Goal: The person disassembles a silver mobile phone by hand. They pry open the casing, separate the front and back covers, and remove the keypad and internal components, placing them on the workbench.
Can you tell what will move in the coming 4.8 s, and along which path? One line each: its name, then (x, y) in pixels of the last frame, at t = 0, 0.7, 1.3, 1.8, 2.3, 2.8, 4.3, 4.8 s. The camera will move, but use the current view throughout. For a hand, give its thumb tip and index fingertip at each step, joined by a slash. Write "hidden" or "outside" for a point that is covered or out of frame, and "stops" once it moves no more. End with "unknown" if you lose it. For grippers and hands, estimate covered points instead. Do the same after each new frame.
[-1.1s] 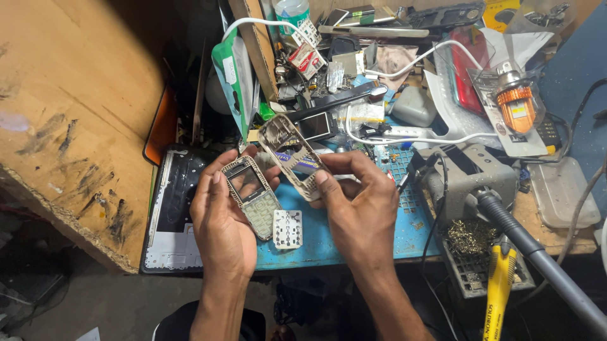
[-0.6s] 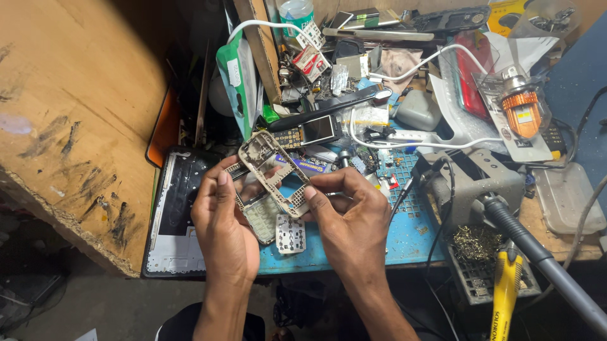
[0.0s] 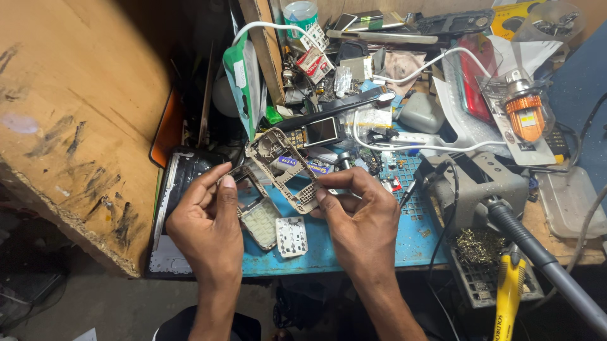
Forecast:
phone front cover with keypad: (253, 209) (248, 215) (254, 232) (242, 220) (229, 208) stops
silver phone back housing frame: (286, 170) (296, 168) (269, 194) (274, 206) (300, 191) (301, 190) (291, 217) (291, 217)
white perforated keypad plate: (291, 237) (291, 237) (291, 237) (291, 237) (291, 237) (286, 238) (256, 223) (358, 174)
left hand: (231, 177)/(227, 162) (228, 189)/(220, 172) (254, 198)/(248, 181) (275, 199)/(271, 189) (307, 241)/(288, 212) (302, 232)/(291, 219) (243, 209)/(238, 191) (266, 208)/(265, 198)
right hand: (320, 189)/(317, 180) (330, 189)/(329, 177) (311, 203)/(307, 193) (306, 208)/(301, 200) (329, 192)/(327, 182) (333, 193)/(330, 182) (344, 204)/(338, 193) (372, 184)/(374, 177)

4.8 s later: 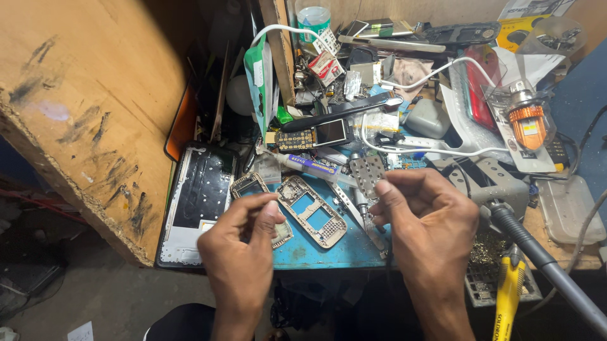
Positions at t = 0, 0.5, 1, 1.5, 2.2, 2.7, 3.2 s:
white perforated keypad plate: (369, 174) (347, 194) (319, 205) (245, 223) (254, 228) (253, 210) (248, 207)
left hand: (277, 204)/(276, 194) (321, 238)/(310, 224) (270, 216)/(267, 207) (244, 218)/(228, 204) (249, 220)/(238, 210) (253, 209)/(241, 200) (255, 211)/(239, 192)
right hand: (382, 184)/(384, 178) (363, 198)/(365, 191) (332, 206)/(332, 199) (308, 224)/(309, 207) (280, 239)/(280, 211) (276, 247)/(279, 222) (273, 240)/(278, 219)

